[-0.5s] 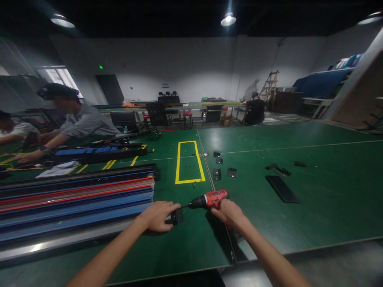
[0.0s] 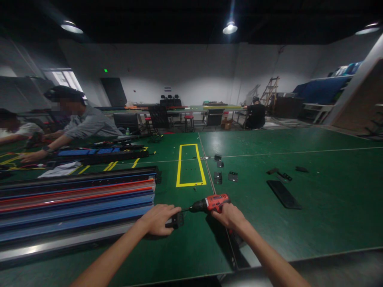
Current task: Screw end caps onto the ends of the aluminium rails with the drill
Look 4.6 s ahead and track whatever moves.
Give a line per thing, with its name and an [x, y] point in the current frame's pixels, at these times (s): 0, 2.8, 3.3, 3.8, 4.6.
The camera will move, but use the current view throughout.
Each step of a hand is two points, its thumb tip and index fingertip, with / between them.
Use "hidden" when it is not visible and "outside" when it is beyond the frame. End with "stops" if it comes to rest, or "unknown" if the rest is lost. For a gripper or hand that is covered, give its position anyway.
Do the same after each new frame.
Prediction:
red and black cordless drill: [215, 203] [231, 205] stops
black and silver aluminium rail: [81, 242] outside outside [18, 249] [30, 249]

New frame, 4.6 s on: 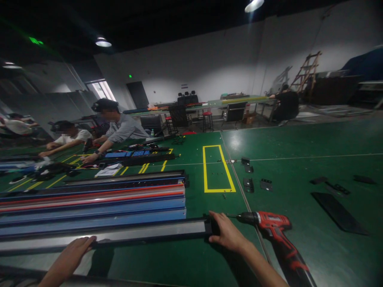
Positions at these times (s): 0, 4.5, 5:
black and silver aluminium rail: [99, 238] [147, 172] [145, 175]
left hand: [85, 247]/[95, 241] [139, 172]/[139, 168] [138, 174]/[139, 170]

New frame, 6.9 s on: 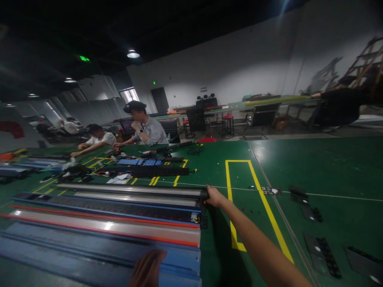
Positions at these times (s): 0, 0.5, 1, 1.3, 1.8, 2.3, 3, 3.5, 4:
black and silver aluminium rail: [124, 189] [117, 191] [117, 191] [117, 191] [117, 191] [117, 191] [117, 191] [121, 191] [126, 190]
right hand: [206, 203]/[204, 186] [217, 208]/[214, 197] [200, 221]/[196, 218] [199, 223]/[196, 218] [202, 225]/[200, 222] unknown

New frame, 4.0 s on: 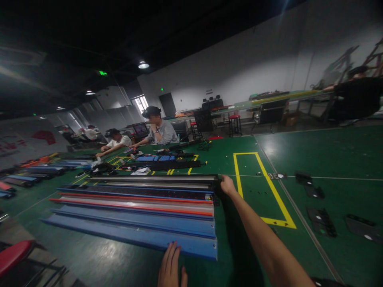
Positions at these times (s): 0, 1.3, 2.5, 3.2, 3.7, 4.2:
black and silver aluminium rail: [148, 179] [138, 183] stops
blue aluminium rail: [117, 232] [100, 238] [92, 268] [96, 282] [95, 279] [95, 277]
left hand: [178, 266]/[180, 247] [132, 244]/[140, 236] [145, 267]/[151, 258] [151, 278]/[157, 266] [151, 281]/[158, 264] [136, 255]/[142, 244]
right hand: [218, 177]/[219, 174] [200, 258]/[195, 254] outside outside outside outside/[230, 270]

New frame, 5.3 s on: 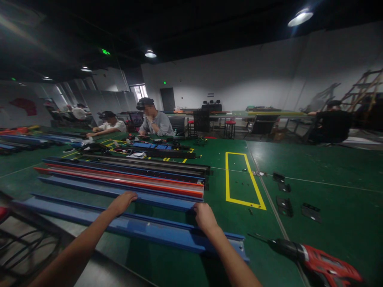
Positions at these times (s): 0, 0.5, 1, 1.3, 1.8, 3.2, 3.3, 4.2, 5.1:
blue aluminium rail: [109, 191] [104, 195] [101, 199] [101, 201] [101, 203] [99, 204] [100, 204] stops

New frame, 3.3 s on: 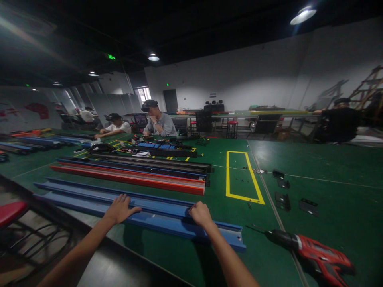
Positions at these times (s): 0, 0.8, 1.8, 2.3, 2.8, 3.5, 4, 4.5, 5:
red and silver aluminium rail: [122, 176] [124, 176] [121, 177] [118, 179] [116, 181] [115, 183] stops
left hand: [140, 208]/[131, 202] [144, 195]/[144, 191] [154, 184]/[152, 187] [151, 186]/[150, 188] [149, 186]/[147, 191] [147, 188]/[141, 194] stops

